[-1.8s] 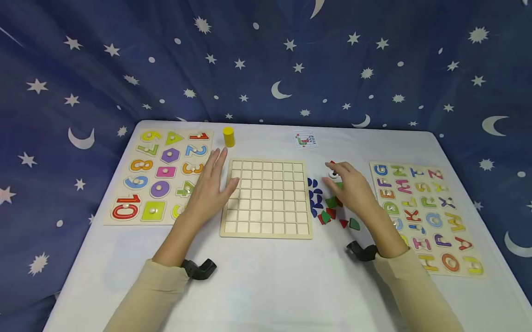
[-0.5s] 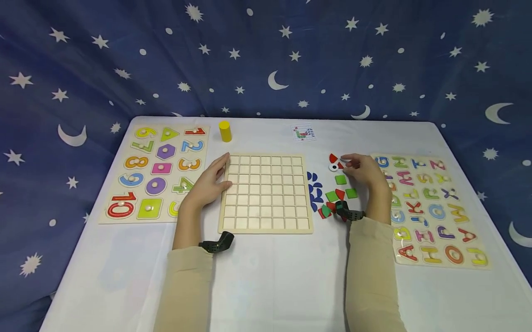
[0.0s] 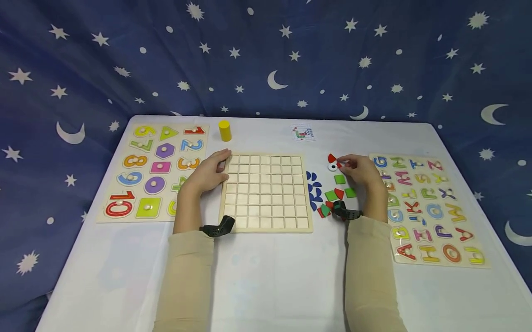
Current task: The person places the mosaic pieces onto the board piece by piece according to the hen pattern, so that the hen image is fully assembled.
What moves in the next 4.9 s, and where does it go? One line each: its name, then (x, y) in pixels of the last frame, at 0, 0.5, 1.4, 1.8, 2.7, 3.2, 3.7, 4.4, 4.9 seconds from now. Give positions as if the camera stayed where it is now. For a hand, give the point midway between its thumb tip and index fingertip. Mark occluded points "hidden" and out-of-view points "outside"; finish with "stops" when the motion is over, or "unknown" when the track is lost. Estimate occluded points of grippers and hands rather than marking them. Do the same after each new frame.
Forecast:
small red triangle piece: (339, 165) (339, 166) (343, 166) (341, 165) (267, 163) (240, 172) (235, 178) stops
right hand: (339, 165) (338, 166) (338, 168) (342, 165) (269, 164) (242, 171) (236, 177) stops

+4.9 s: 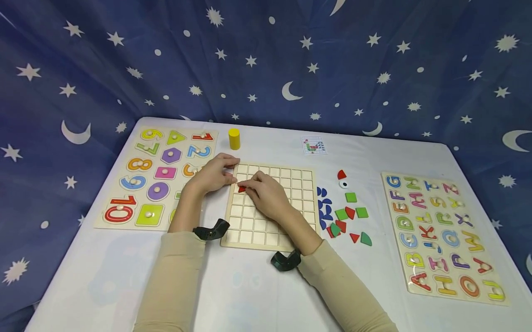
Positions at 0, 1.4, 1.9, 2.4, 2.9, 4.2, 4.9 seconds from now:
red quarter-circle piece: (342, 174) hidden (343, 172) (342, 169) (283, 167) (254, 179) (253, 179)
right hand: (241, 187) (321, 159) (338, 172) (339, 169) (285, 163) (258, 178) (255, 178)

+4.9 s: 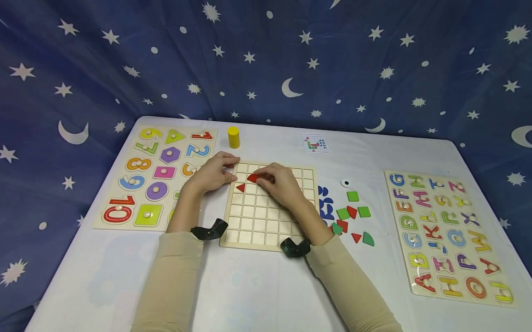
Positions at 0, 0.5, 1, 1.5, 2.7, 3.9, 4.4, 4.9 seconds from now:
right hand: (254, 177) (253, 178) (252, 179) (255, 177) (343, 184) (337, 182) stops

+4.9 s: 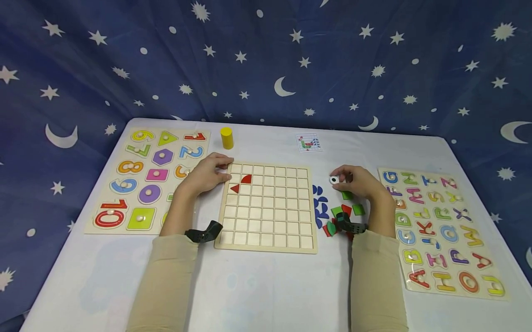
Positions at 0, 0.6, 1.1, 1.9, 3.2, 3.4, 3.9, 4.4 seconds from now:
white eye piece: (334, 180) (332, 179) (317, 170) (262, 177) (246, 188) stops
right hand: (330, 182) (328, 181) (313, 173) (259, 179) (244, 189) stops

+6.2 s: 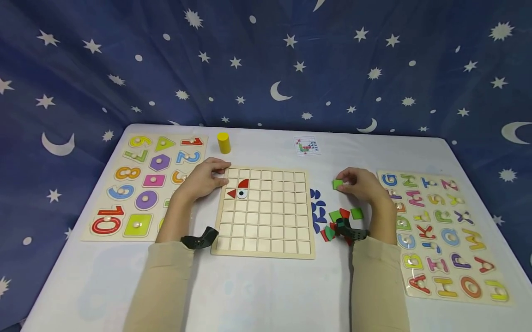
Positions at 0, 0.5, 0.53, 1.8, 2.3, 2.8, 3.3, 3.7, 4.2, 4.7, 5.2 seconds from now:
light green square piece: (338, 184) (332, 179) (331, 178) (246, 193) (241, 201) stops
right hand: (336, 185) (334, 177) (333, 176) (247, 189) (241, 198) (241, 200) (242, 202) stops

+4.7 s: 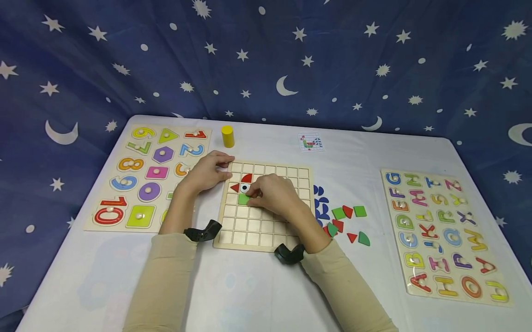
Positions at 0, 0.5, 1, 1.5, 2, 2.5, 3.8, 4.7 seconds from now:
light green square piece: (360, 211) (360, 211) (360, 211) (360, 211) (360, 211) (360, 211) (358, 209) (309, 202)
right hand: (246, 201) (246, 201) (246, 201) (248, 197) (304, 189) (357, 210) (356, 210) (310, 204)

